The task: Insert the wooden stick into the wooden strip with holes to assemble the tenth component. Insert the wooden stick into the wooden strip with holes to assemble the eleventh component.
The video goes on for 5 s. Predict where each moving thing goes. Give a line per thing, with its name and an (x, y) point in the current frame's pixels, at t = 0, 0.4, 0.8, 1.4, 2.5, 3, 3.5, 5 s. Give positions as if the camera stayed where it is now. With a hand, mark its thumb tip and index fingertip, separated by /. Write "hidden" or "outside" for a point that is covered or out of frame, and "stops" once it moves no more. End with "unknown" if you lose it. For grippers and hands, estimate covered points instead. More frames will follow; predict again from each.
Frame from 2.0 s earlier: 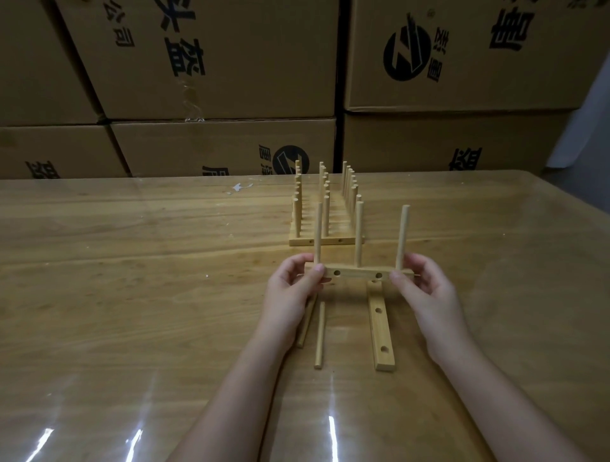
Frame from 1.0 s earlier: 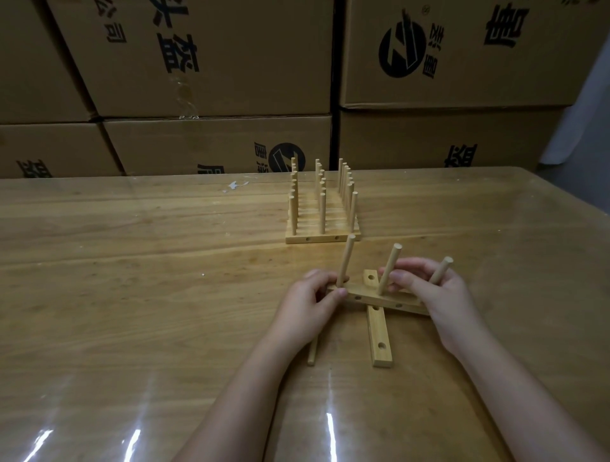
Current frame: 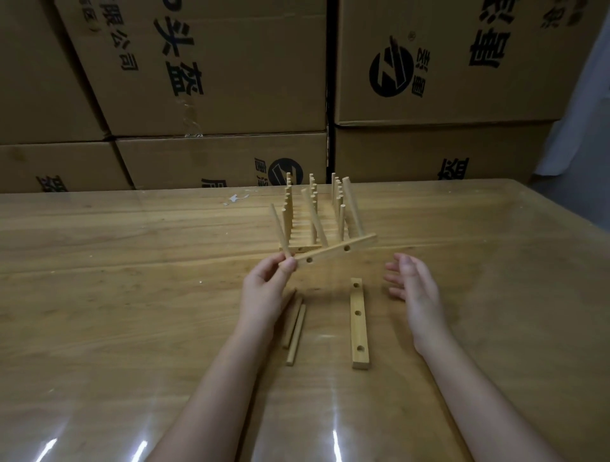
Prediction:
wooden strip with three pegs: (327, 251) (306, 257) (317, 254) stops
wooden strip with holes: (358, 322) (358, 322) (358, 322) (358, 322) (324, 293) (307, 277) (313, 280) (334, 296)
wooden stick: (296, 334) (296, 334) (296, 334) (296, 334) (338, 344) (321, 333) (375, 282) (377, 283)
left hand: (292, 260)/(291, 251) (278, 253)/(277, 247) (292, 252)/(281, 249) (272, 279)/(278, 276) (325, 284)/(326, 273) (299, 267)/(309, 260) (312, 269)/(318, 264) (334, 290)/(340, 279)
right hand: (401, 254)/(391, 254) (397, 261)/(378, 263) (382, 266)/(374, 272) (343, 305)/(343, 304) (345, 298)/(335, 268) (327, 332)/(328, 330) (363, 282)/(364, 280) (368, 279)/(362, 272)

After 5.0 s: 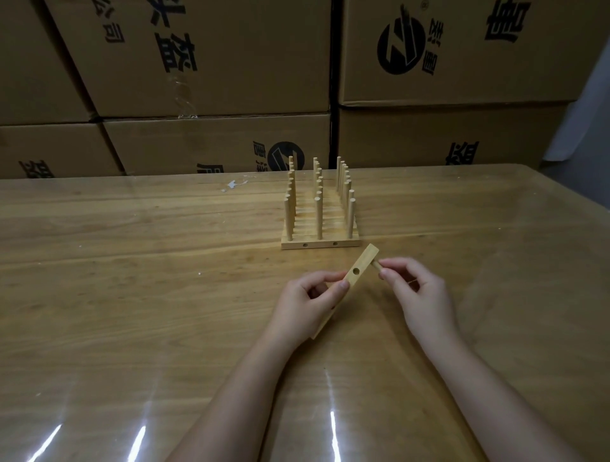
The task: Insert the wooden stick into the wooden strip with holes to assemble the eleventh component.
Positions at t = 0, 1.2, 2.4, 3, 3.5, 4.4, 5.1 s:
wooden strip with holes: (345, 289) (325, 275) (301, 263) (316, 269) (325, 265) (339, 275) (339, 277)
wooden stick: (396, 275) (380, 247) (317, 203) (346, 216) (344, 208) (364, 222) (361, 224)
wooden stick: hidden hidden (337, 324) (367, 259) (366, 262) (380, 263) (379, 265)
left hand: (345, 282)/(351, 270) (324, 262)/(330, 254) (294, 250)/(310, 254) (309, 255)/(327, 261) (324, 265)/(335, 260) (335, 280)/(338, 262) (337, 282)/(344, 265)
right hand: (382, 270)/(376, 263) (406, 255)/(404, 250) (345, 314)/(336, 309) (379, 268)/(379, 258) (379, 266)/(375, 259) (385, 257)/(380, 261) (384, 259)/(378, 267)

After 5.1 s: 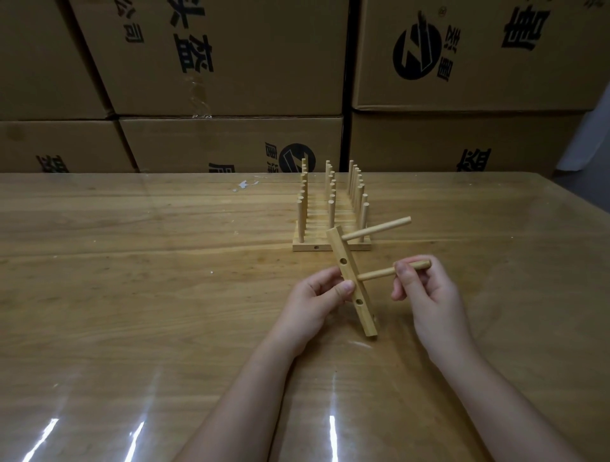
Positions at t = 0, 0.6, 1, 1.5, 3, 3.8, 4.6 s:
wooden strip with holes: (353, 281) (348, 273) (323, 258) (324, 258) (336, 270) (342, 272) (342, 277)
wooden stick: (376, 229) (360, 217) (307, 201) (305, 201) (311, 224) (320, 223) (326, 230)
wooden stick: (394, 271) (383, 254) (341, 223) (338, 222) (354, 236) (362, 238) (365, 247)
wooden stick: (327, 305) (327, 305) (327, 305) (356, 316) (408, 264) (417, 268) (412, 270)
left hand: (350, 286)/(358, 268) (343, 275)/(352, 270) (321, 257)/(333, 258) (322, 259)/(333, 256) (338, 274)/(337, 265) (342, 276)/(341, 266) (344, 278)/(344, 274)
right hand: (399, 264)/(393, 272) (420, 260)/(408, 247) (374, 290)/(361, 291) (356, 309)/(350, 298) (415, 259)/(412, 257) (407, 262)/(403, 261) (400, 267)/(397, 267)

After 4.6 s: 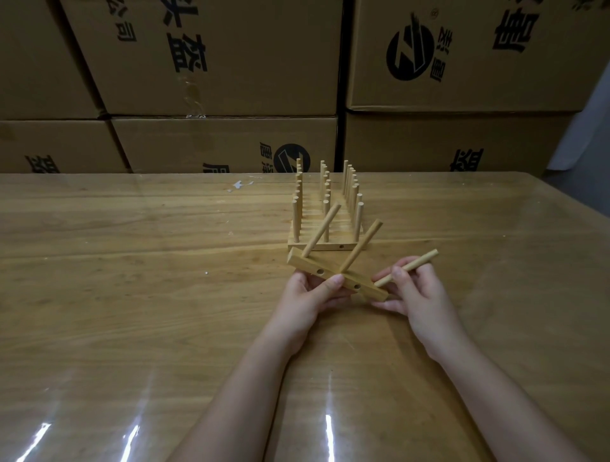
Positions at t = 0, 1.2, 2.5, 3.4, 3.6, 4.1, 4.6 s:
wooden strip with holes: (337, 276) (347, 282) (358, 299) (353, 267) (353, 272) (342, 281) (325, 259)
wooden stick: (321, 230) (323, 226) (355, 238) (317, 225) (319, 233) (305, 258) (290, 237)
wooden stick: (360, 246) (364, 245) (386, 272) (359, 232) (359, 238) (344, 256) (324, 234)
wooden stick: (406, 269) (403, 264) (414, 305) (398, 238) (398, 242) (381, 254) (357, 232)
left hand: (339, 277)/(339, 273) (345, 278)/(349, 278) (359, 297)/(361, 289) (316, 264)/(308, 248) (318, 268)/(308, 251) (306, 280)/(295, 267) (290, 261)/(281, 258)
right hand: (394, 266)/(392, 266) (388, 268)/(385, 251) (404, 254)/(401, 249) (389, 273)/(394, 261) (390, 278)/(393, 265) (388, 283)/(386, 265) (391, 280)/(387, 266)

